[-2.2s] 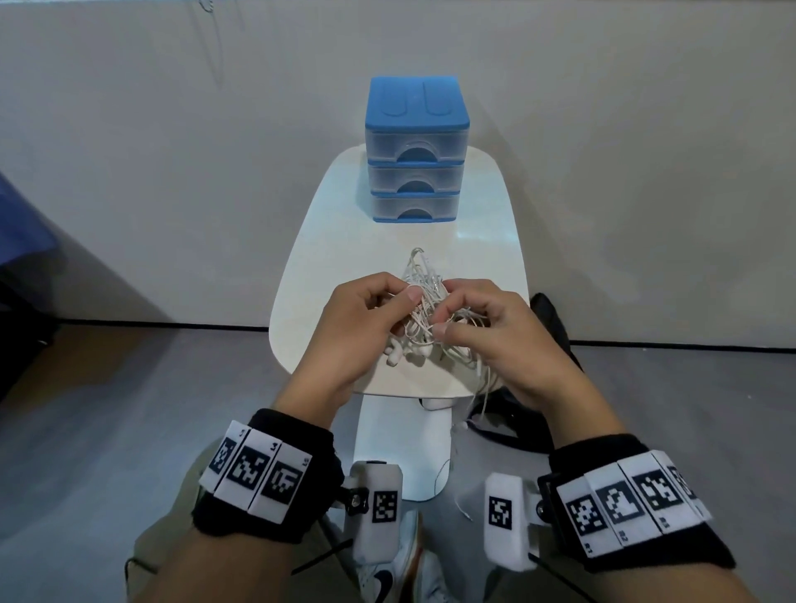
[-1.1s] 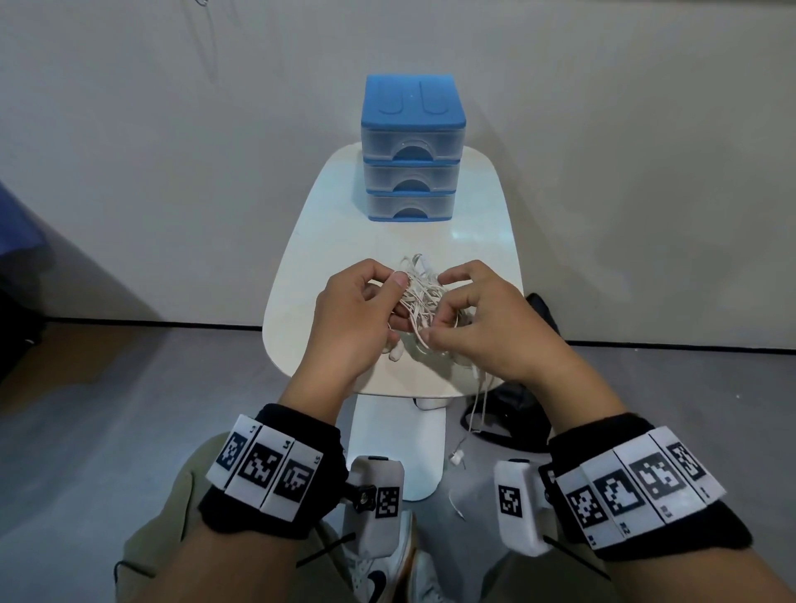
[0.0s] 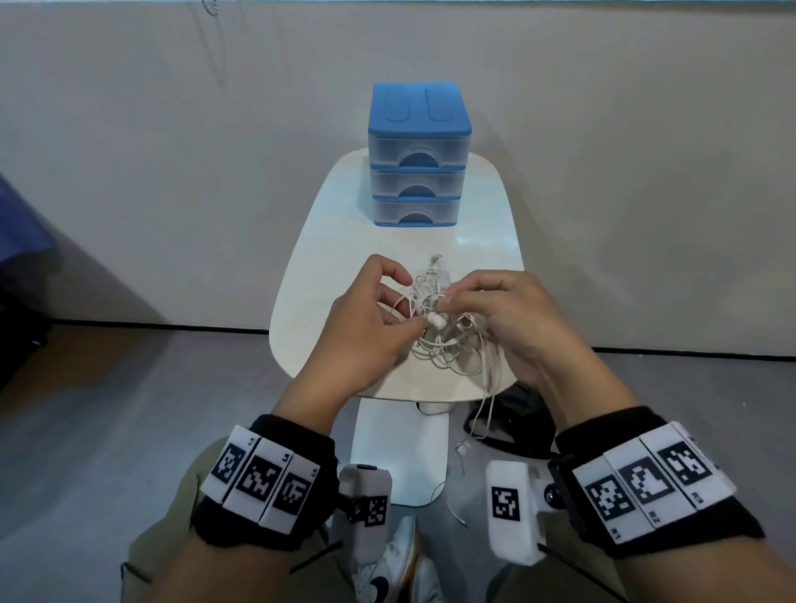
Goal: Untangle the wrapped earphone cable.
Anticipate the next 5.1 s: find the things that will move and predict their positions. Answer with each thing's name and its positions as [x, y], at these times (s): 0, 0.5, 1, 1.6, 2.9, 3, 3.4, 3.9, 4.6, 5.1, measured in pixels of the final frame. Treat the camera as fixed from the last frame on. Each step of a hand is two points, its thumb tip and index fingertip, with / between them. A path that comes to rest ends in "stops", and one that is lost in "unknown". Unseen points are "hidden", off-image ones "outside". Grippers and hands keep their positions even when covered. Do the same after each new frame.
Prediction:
tangled white earphones: [438, 323] [443, 327] [446, 334] [452, 337] [457, 341] [457, 342] [452, 342] [461, 343] [461, 356] [459, 344]
left hand: [426, 318]/[410, 284] [443, 292]/[431, 293] [439, 290]/[436, 297] [446, 301]/[437, 303] [436, 296]/[431, 305] [445, 296]/[436, 307] [427, 283]/[421, 296] [439, 285]/[434, 305] [441, 302]/[440, 308] [434, 252]/[433, 265]
right hand: [441, 309]/[443, 306] [455, 285]/[457, 291] [462, 288]/[468, 292] [477, 301]/[466, 290] [455, 303]/[471, 319] [452, 289]/[481, 290] [461, 311]/[466, 314] [456, 291]/[461, 297] [442, 317]/[450, 302] [449, 271]/[465, 279]

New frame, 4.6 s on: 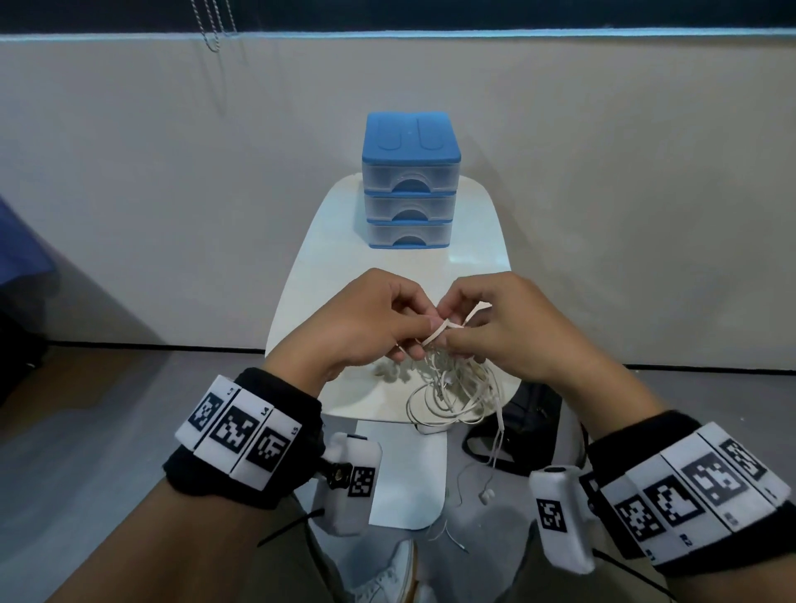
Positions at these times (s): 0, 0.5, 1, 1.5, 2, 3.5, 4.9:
tangled white earphones: [453, 377] [450, 365] [446, 363] [404, 288] [424, 314] [429, 341] [424, 344]
left hand: [433, 324]/[431, 330] [425, 276]/[423, 288] [426, 338]/[421, 323] [381, 266]/[383, 265] [407, 322]/[408, 302] [411, 311]/[418, 323] [421, 333]/[411, 292]
right hand: [434, 339]/[441, 324] [440, 294]/[455, 301] [460, 280]/[463, 291] [432, 282]/[432, 298] [441, 300]/[450, 320] [457, 322]/[464, 338] [436, 368]/[452, 333]

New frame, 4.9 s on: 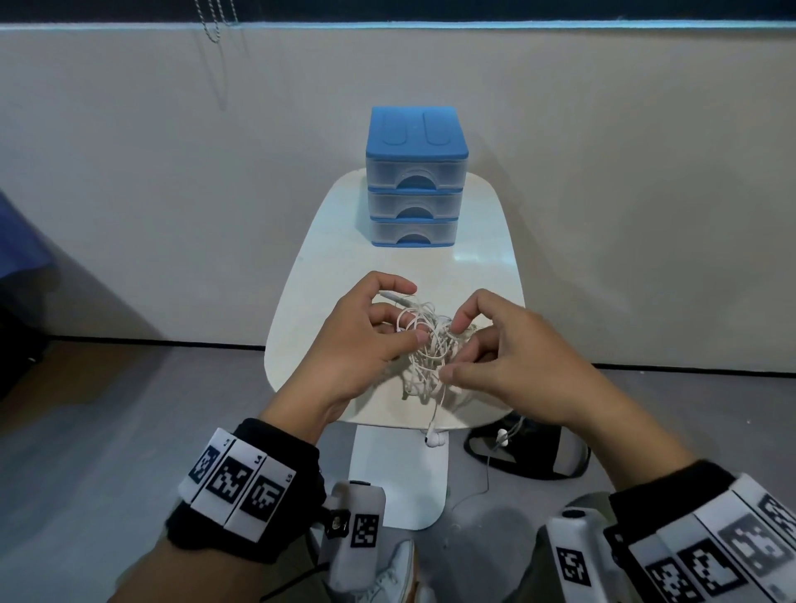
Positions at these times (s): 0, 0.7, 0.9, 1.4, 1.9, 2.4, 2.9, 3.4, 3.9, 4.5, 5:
tangled white earphones: [429, 348] [429, 353] [428, 356] [434, 367] [440, 372] [453, 346] [447, 332] [441, 336] [447, 339] [444, 344] [445, 355]
left hand: [425, 336]/[416, 293] [434, 330]/[424, 308] [433, 335]/[424, 308] [437, 368]/[439, 329] [439, 381]/[447, 340] [453, 361]/[453, 298] [444, 355]/[448, 265] [453, 345]/[436, 265] [450, 331]/[424, 254] [427, 331]/[421, 292] [413, 330]/[429, 328]
right hand: [442, 373]/[458, 337] [442, 320]/[446, 334] [430, 324]/[437, 336] [445, 332]/[446, 346] [464, 347]/[454, 369] [456, 268]/[457, 287] [452, 238]/[455, 259] [453, 262]/[451, 274] [463, 258]/[460, 270] [458, 261]/[477, 290] [469, 295]/[486, 315]

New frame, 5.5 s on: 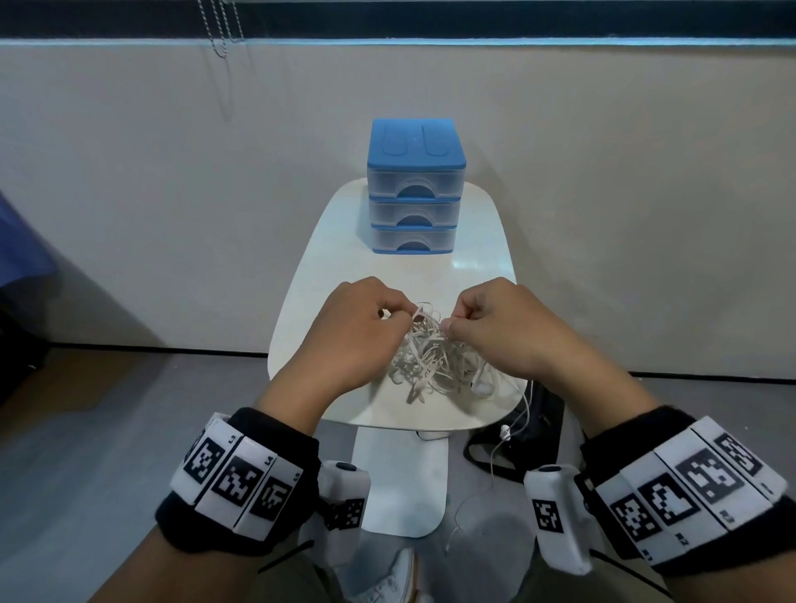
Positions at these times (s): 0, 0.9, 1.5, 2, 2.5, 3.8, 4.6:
tangled white earphones: [432, 354] [432, 345] [469, 297] [411, 221] [421, 336] [438, 345] [437, 341]
left hand: [402, 310]/[423, 313] [418, 271]/[412, 262] [460, 308]/[468, 233] [400, 218]/[406, 203] [411, 322]/[428, 314] [455, 308]/[435, 321] [445, 320]/[443, 304]
right hand: [443, 321]/[458, 339] [421, 292]/[430, 305] [456, 181]/[454, 193] [513, 121]/[508, 132] [475, 253]/[475, 265] [493, 322]/[477, 320] [485, 295]/[481, 314]

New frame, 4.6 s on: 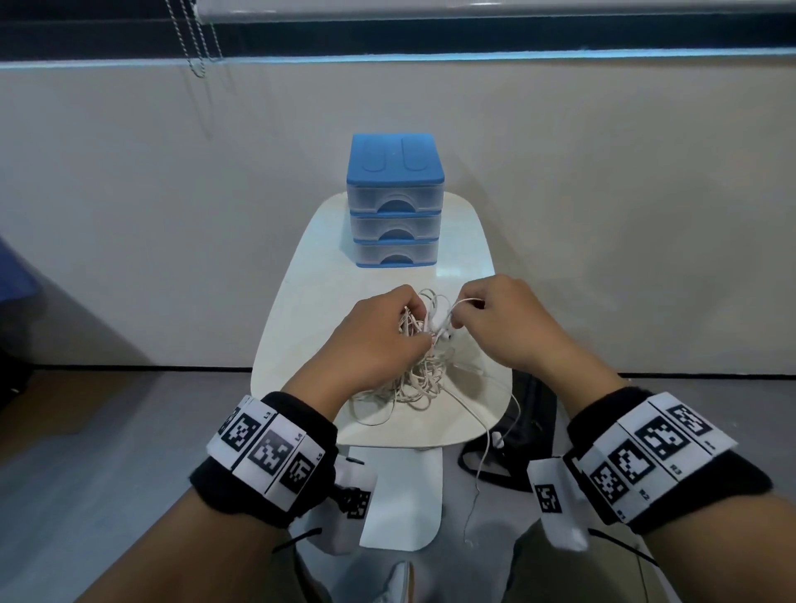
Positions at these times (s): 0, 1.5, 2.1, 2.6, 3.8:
left hand: [427, 335]/[424, 320] [432, 325]/[420, 317] [424, 307]/[409, 308] [432, 314]/[418, 318] [434, 321]/[455, 302]
right hand: [466, 309]/[463, 328] [449, 304]/[448, 313] [439, 308]/[444, 325] [482, 240]/[476, 257] [455, 281]/[433, 283]

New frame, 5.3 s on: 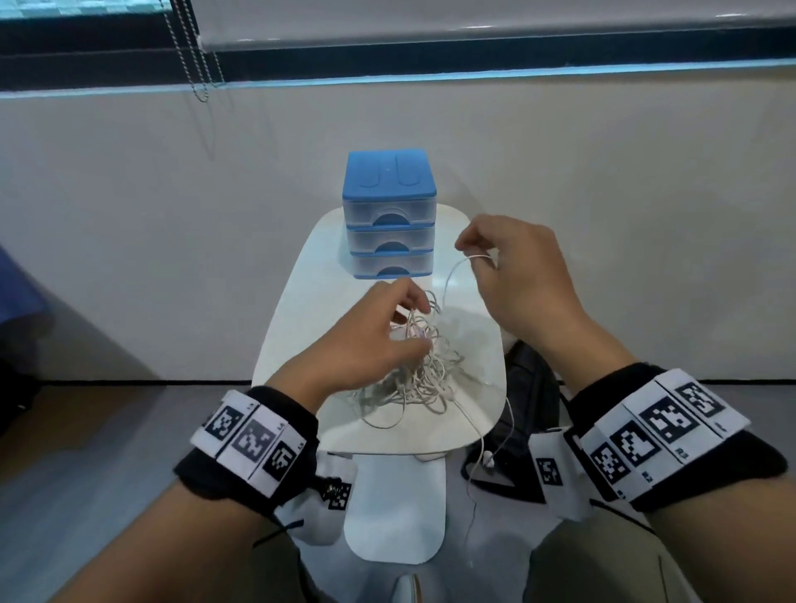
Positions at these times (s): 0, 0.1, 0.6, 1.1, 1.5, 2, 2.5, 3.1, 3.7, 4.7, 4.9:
tangled white earphones: [420, 361] [423, 364] [421, 365] [415, 370] [419, 384] [401, 343] [396, 344] [395, 354] [388, 335] [348, 326] [361, 324]
left hand: [431, 343]/[429, 312] [431, 358]/[435, 325] [411, 346]/[420, 317] [386, 317]/[417, 294] [436, 331]/[423, 359] [391, 331]/[401, 317] [396, 325]/[400, 312] [395, 318]/[404, 317] [373, 305]/[379, 312] [322, 281]/[329, 274] [333, 280]/[336, 271]
right hand: [478, 253]/[460, 251] [499, 268]/[472, 267] [445, 333]/[442, 340] [433, 336]/[432, 345] [434, 356]/[438, 365] [425, 341]/[431, 350] [421, 339]/[423, 349] [423, 306]/[423, 322] [511, 238]/[511, 238] [467, 298]/[460, 316] [453, 333]/[446, 307]

